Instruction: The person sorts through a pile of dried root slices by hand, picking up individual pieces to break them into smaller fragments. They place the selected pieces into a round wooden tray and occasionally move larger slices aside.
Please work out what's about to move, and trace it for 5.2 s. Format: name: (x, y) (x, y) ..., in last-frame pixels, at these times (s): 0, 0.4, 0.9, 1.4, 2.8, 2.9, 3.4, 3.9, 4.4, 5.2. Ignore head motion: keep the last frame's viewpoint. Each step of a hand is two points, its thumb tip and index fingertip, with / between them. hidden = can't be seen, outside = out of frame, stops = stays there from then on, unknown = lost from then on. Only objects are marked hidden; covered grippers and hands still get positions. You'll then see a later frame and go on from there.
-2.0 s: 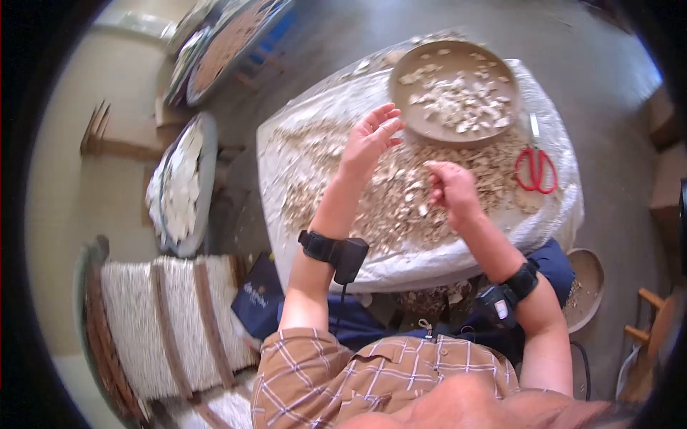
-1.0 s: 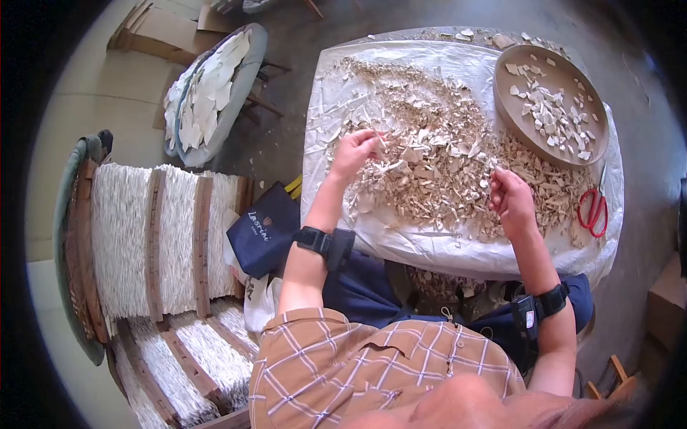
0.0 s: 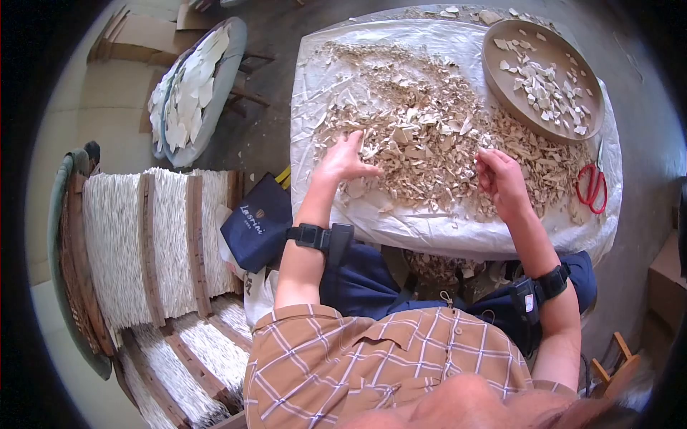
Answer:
small dried root slice: hidden hidden hidden hidden hidden (355, 136) (393, 148) (468, 195) (459, 182) hidden
left hand: (376, 172)/(359, 135) (373, 125)/(375, 112) (340, 130)/(342, 131) (336, 127)/(341, 123) (358, 149)/(358, 143) (358, 142)/(356, 139) (386, 152)/(393, 146) (461, 195)/(466, 193) (448, 181)/(456, 178) (442, 178)/(445, 173)
right hand: (482, 150)/(479, 160) (482, 151)/(479, 160) (482, 151)/(479, 161) (479, 154)/(476, 164) (476, 160)/(476, 171) (478, 161)/(478, 171) (481, 184)/(478, 193) (473, 195)/(470, 200) (467, 181)/(461, 188) (481, 169)/(481, 160)

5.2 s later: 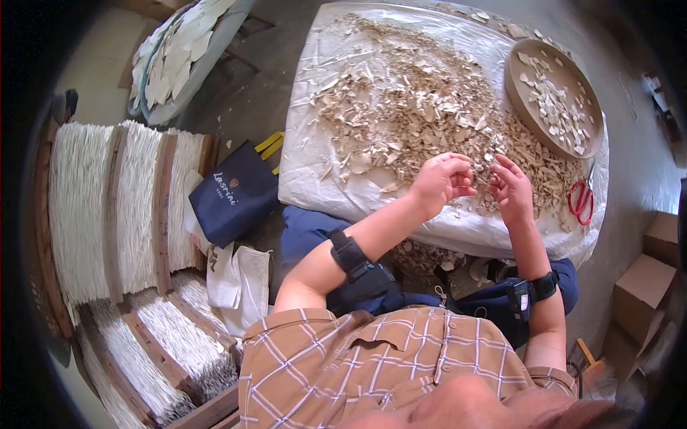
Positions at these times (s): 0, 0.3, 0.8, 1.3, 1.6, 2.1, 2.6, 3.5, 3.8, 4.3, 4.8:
small dried root slice: hidden hidden hidden hidden (351, 110) (477, 173) (484, 176) (484, 176) (482, 177) hidden hidden
left hand: (467, 165)/(468, 160) (442, 144)/(443, 141) (342, 124)/(342, 122) (341, 122)/(339, 116) (347, 107)/(351, 109) (472, 173)/(473, 174) (482, 179)/(476, 176) (482, 178)/(481, 179) (481, 180)/(476, 177) (428, 125)/(431, 117) (369, 107)/(367, 95)
right hand: (496, 164)/(495, 156) (488, 170)/(485, 160) (518, 148)/(510, 136) (521, 159)/(514, 150) (516, 160)/(511, 150) (487, 173)/(479, 172) (490, 179)/(488, 181) (491, 175)/(486, 176) (486, 177)/(485, 180) (505, 169)/(499, 170) (530, 159)/(521, 153)

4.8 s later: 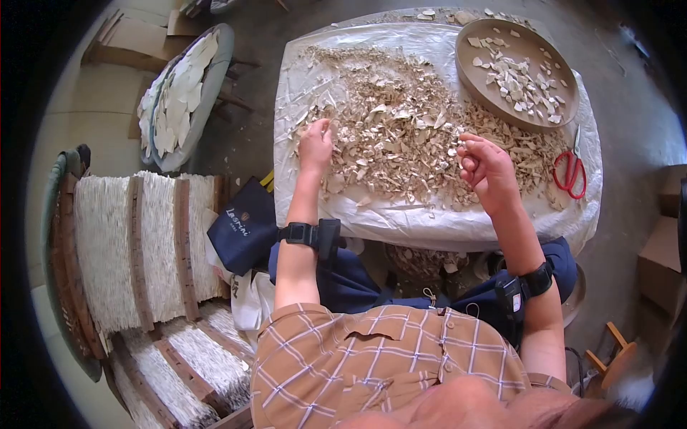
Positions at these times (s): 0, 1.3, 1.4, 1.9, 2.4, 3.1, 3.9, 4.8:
white dried root slice: hidden (431, 155) (429, 153) (431, 154) (429, 153) (425, 155) (422, 156) (415, 152)
left hand: (330, 132)/(327, 122) (422, 158)/(424, 151) (421, 153)/(423, 149) (422, 155)/(424, 152) (421, 155)/(423, 154) (419, 155)/(419, 158) (415, 161)/(411, 157) (410, 152)/(413, 149)
right hand: (473, 141)/(462, 138) (442, 150)/(435, 161) (439, 153)/(433, 160) (438, 154)/(434, 161) (445, 146)/(435, 161) (433, 151)/(429, 159) (427, 154)/(428, 164) (421, 153)/(420, 153)

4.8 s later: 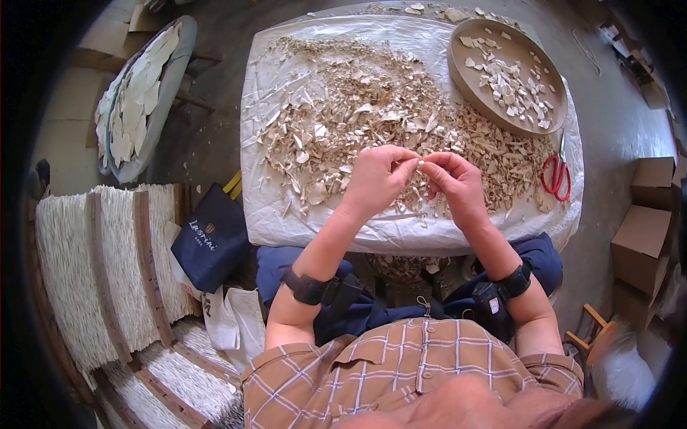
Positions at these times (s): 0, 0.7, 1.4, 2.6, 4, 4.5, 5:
left hand: (416, 163)/(417, 159) (415, 166)/(415, 160) (413, 159)/(417, 162) (418, 173)/(419, 180) (405, 217)/(402, 210) (392, 194)/(390, 189) (405, 110)/(403, 107)
right hand: (428, 165)/(425, 164) (427, 169)/(425, 164) (429, 165)/(427, 159) (524, 111)/(495, 106) (438, 160)/(428, 140) (457, 157)/(447, 142) (502, 176)/(503, 157)

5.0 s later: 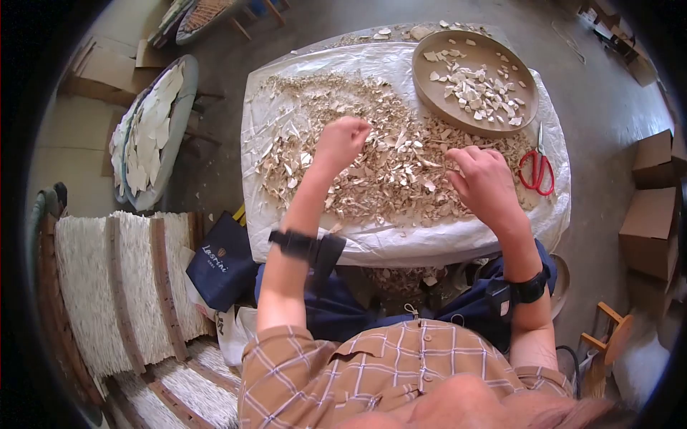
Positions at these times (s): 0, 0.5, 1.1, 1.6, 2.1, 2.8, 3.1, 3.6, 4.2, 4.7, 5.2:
brownish dried root chip: hidden hidden (443, 132) (453, 154) (451, 153) (442, 156) (438, 155) (430, 158) hidden hidden hidden
left hand: (367, 131)/(366, 129) (386, 83)/(385, 81) (431, 132)/(437, 128) (447, 156)/(450, 149) (442, 155)/(449, 155) (439, 161)/(435, 158) (434, 160)/(440, 154) (424, 164)/(430, 163) (422, 148)/(417, 150) (373, 118)/(373, 118) (430, 146)/(428, 143)
right hand: (454, 175)/(452, 157) (480, 175)/(485, 166) (472, 143)/(469, 135) (463, 155)/(463, 160) (460, 149)/(454, 155) (453, 151)/(446, 156) (448, 151)/(441, 156) (440, 151)/(436, 157) (460, 148)/(449, 152) (460, 145)/(450, 151) (448, 147)/(443, 146)

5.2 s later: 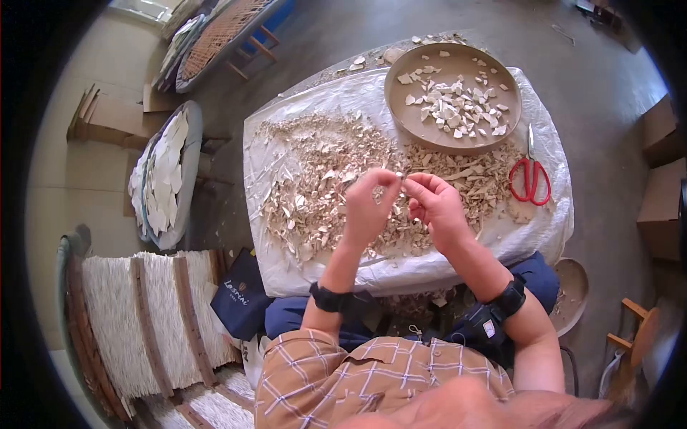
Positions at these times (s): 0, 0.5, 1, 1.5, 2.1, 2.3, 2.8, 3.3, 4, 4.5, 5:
left hand: (396, 184)/(393, 180) (403, 187)/(402, 185) (399, 191)/(397, 186) (394, 188)/(395, 180) (397, 189)/(396, 179) (394, 191)/(394, 183) (391, 193)/(394, 190) (390, 188)/(391, 183) (392, 189)/(396, 187) (373, 196)/(372, 190) (331, 168)/(329, 164)
right hand: (412, 182)/(409, 180) (415, 180)/(408, 179) (408, 180)/(402, 183) (407, 185)/(402, 189) (409, 190)/(407, 189) (411, 193)/(411, 191) (408, 197)/(406, 197) (406, 185)/(400, 193) (403, 191)/(399, 195) (452, 155)/(454, 176) (449, 158)/(441, 163)

